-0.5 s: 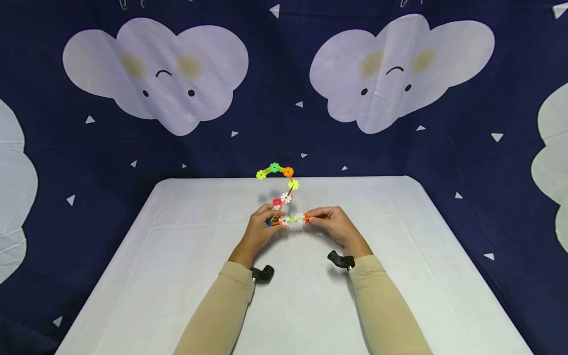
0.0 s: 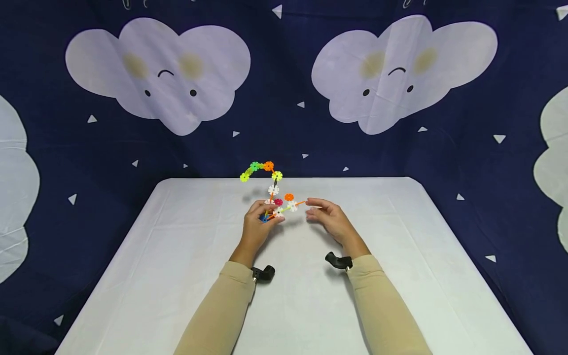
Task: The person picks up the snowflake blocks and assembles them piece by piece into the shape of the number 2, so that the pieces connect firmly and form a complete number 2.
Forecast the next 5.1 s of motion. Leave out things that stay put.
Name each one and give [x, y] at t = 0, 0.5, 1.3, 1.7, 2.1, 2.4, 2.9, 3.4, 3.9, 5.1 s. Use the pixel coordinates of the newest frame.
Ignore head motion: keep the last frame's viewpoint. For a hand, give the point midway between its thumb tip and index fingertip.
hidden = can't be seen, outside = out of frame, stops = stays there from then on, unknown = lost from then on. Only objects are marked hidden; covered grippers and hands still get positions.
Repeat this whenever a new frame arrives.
orange snowflake block: [289, 197] [289, 197] [300, 216] [307, 217] [314, 205] [314, 204] [314, 206] [313, 208] [312, 211] [300, 195]
right hand: [309, 206] [292, 204] [295, 218] [306, 216] [316, 206] [317, 206] [316, 207] [315, 209] [314, 212] [283, 206]

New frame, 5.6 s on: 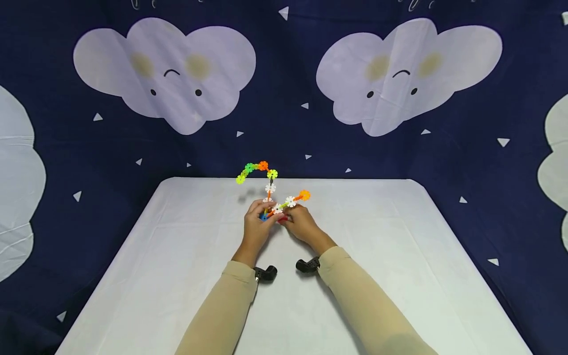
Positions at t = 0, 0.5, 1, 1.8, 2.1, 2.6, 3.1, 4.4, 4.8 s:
multicolored snowflake block assembly: [270, 188] [271, 188] [278, 190] [282, 192] [284, 193] stops
orange snowflake block: [305, 195] [306, 197] [311, 203] [315, 207] stops
pink snowflake block: [283, 219] [319, 206] [324, 201] [325, 206] stops
left hand: [280, 210] [281, 210] [285, 214] [288, 216] stops
right hand: [282, 221] [317, 206] [326, 202] [326, 206] stops

